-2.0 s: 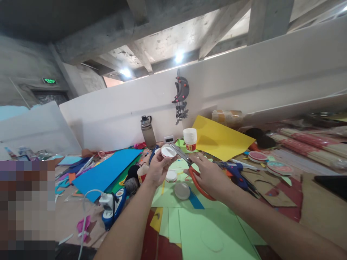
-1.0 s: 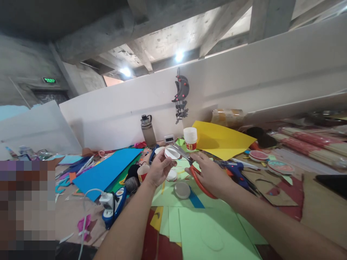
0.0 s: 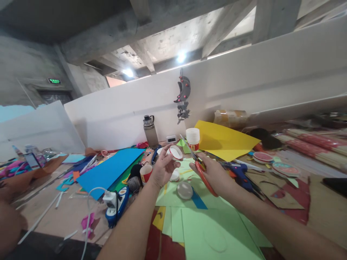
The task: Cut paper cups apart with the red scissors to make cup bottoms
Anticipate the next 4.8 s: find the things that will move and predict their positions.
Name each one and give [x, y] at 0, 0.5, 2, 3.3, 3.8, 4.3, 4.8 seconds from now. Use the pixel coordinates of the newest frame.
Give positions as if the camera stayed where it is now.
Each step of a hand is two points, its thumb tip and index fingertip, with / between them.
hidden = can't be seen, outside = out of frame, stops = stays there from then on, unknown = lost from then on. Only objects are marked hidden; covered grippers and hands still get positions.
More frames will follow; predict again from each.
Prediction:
red-handled scissors: [199, 166] [200, 167] [210, 184] stops
red-edged paper cup bottom: [176, 152] [170, 154] [185, 158] [187, 158] [186, 158] [185, 160] [187, 161]
white paper cup bottom: [185, 190] [185, 190] [194, 157] [192, 158] stops
left hand: [172, 153]/[173, 145] [166, 149]/[169, 148] [190, 164]/[185, 151] [193, 166]/[188, 150] [191, 163]/[188, 150] [186, 158]/[189, 153] [184, 156]/[191, 160]
right hand: [191, 162]/[191, 157] [193, 165]/[194, 161] [194, 159]/[193, 152] [192, 162]/[191, 156] [192, 162]/[190, 153] [191, 163]/[188, 150] [192, 163]/[189, 156]

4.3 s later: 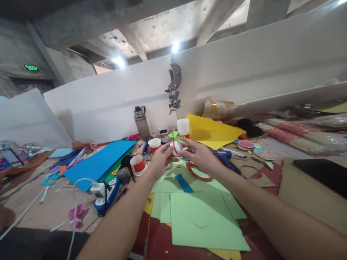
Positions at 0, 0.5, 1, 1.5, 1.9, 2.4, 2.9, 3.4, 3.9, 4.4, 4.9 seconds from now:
red-edged paper cup bottom: [173, 149] [175, 151] [174, 150] [174, 150] [168, 146] [161, 143] [159, 145] [161, 150] [163, 148] [177, 166] [180, 178]
white paper cup bottom: [177, 148] [179, 149] [178, 149] [179, 149] [180, 147] [183, 149] [176, 167] [176, 180] [176, 178] [185, 150] [184, 152]
left hand: [175, 147]/[178, 143] [173, 145]/[179, 149] [172, 145]/[178, 147] [172, 145]/[178, 149] [163, 139]/[169, 146] [156, 138]/[163, 139] [155, 140]/[162, 139] [159, 144]/[166, 141] [160, 142]/[166, 143] [178, 158]/[182, 160] [177, 151]/[180, 161]
right hand: [179, 152]/[177, 139] [180, 151]/[177, 145] [179, 153]/[176, 145] [179, 153]/[175, 145] [184, 147]/[178, 142] [187, 147]/[180, 142] [177, 166]/[174, 162] [180, 182]/[170, 175] [179, 178]/[174, 176] [188, 152]/[183, 148] [186, 149]/[182, 150]

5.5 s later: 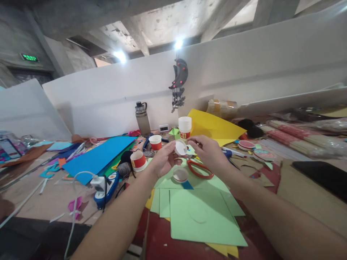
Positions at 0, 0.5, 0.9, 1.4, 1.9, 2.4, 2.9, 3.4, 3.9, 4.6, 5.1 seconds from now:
red-handled scissors: [196, 166] [191, 161] [189, 153] [186, 147] [185, 150] [184, 150] [183, 150] [182, 149] [186, 151] [184, 151] [183, 154]
white paper cup bottom: [181, 148] [169, 140] [140, 132] [165, 139] [166, 137] [166, 136] [164, 136] [162, 136] [162, 138] [163, 139] [162, 144]
left hand: [176, 142]/[183, 141] [164, 136]/[169, 137] [133, 128]/[145, 128] [159, 133]/[166, 135] [161, 134]/[166, 135] [161, 134]/[166, 134] [160, 134]/[164, 134] [156, 133]/[162, 134] [155, 133]/[163, 133] [156, 132]/[165, 135] [156, 132]/[164, 140]
right hand: [189, 143]/[187, 142] [197, 164]/[194, 158] [191, 156]/[185, 144] [184, 150]/[184, 137] [181, 152]/[182, 140] [181, 152]/[180, 138] [181, 152]/[181, 140] [182, 152]/[180, 141] [181, 150]/[180, 141] [180, 153]/[180, 140] [182, 155]/[179, 142]

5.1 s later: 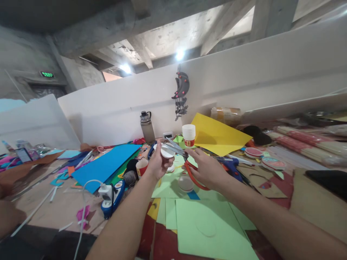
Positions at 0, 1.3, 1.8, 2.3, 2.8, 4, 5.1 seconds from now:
red-handled scissors: [188, 162] [187, 161] [186, 162] [193, 159] [196, 153] [197, 169] [200, 181]
red-edged paper cup bottom: [186, 184] [186, 184] [186, 184] [186, 184] [186, 184] [186, 184] [189, 166]
white paper cup bottom: [167, 152] [164, 150] [161, 150] [165, 147] [171, 146] [186, 173] [181, 194]
left hand: [162, 140]/[169, 148] [158, 138]/[166, 147] [155, 139]/[166, 149] [158, 139]/[168, 143] [168, 145]/[171, 140] [186, 184]/[192, 168] [177, 149]/[181, 156]
right hand: [188, 163]/[184, 150] [189, 164]/[185, 151] [187, 165]/[183, 152] [187, 157]/[188, 148] [187, 152]/[189, 149] [198, 169]/[198, 163] [195, 160]/[191, 160]

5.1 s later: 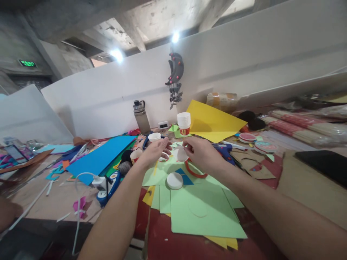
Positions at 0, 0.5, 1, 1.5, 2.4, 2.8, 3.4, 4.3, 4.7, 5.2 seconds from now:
red-handled scissors: [193, 168] [190, 158] [188, 157] [186, 146] [188, 144] [189, 142] [192, 140] [190, 152] [191, 155] [192, 164]
red-edged paper cup bottom: [182, 154] [167, 141] [160, 135] [162, 132] [163, 134] [167, 138] [172, 140] [166, 138] stops
left hand: [169, 138]/[174, 145] [161, 132]/[171, 131] [154, 130]/[161, 129] [159, 133]/[159, 125] [158, 132]/[163, 132] [168, 141]/[166, 130] [175, 149]/[171, 133] [165, 137]/[163, 131] [155, 132]/[164, 132] [160, 135]/[162, 133]
right hand: [188, 148]/[184, 148] [189, 157]/[193, 153] [190, 159]/[192, 151] [186, 149]/[180, 134] [182, 145]/[181, 134] [181, 143]/[181, 135] [183, 139]/[184, 134] [191, 154]/[192, 148] [189, 157]/[192, 151] [178, 185]/[172, 180]

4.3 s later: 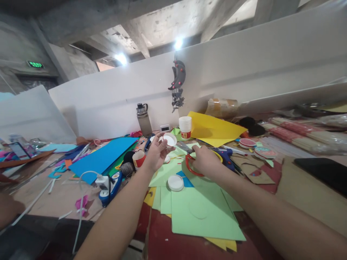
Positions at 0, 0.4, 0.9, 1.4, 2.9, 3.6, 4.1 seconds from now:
red-handled scissors: [191, 155] [192, 158] [193, 166] stops
red-edged paper cup bottom: [169, 140] [166, 139] [168, 140] [175, 144] stops
white paper cup bottom: [175, 183] [175, 183] [177, 181] [183, 143] stops
left hand: [167, 139]/[166, 133] [158, 134]/[167, 135] [163, 137]/[165, 135] [180, 152]/[176, 137] [181, 151]/[181, 137] [180, 152]/[178, 136] [179, 151]/[178, 136]
right hand: [193, 158]/[193, 151] [190, 159]/[193, 154] [179, 187]/[174, 181] [180, 150]/[182, 137] [180, 153]/[179, 140] [180, 153]/[180, 137] [179, 153]/[179, 136]

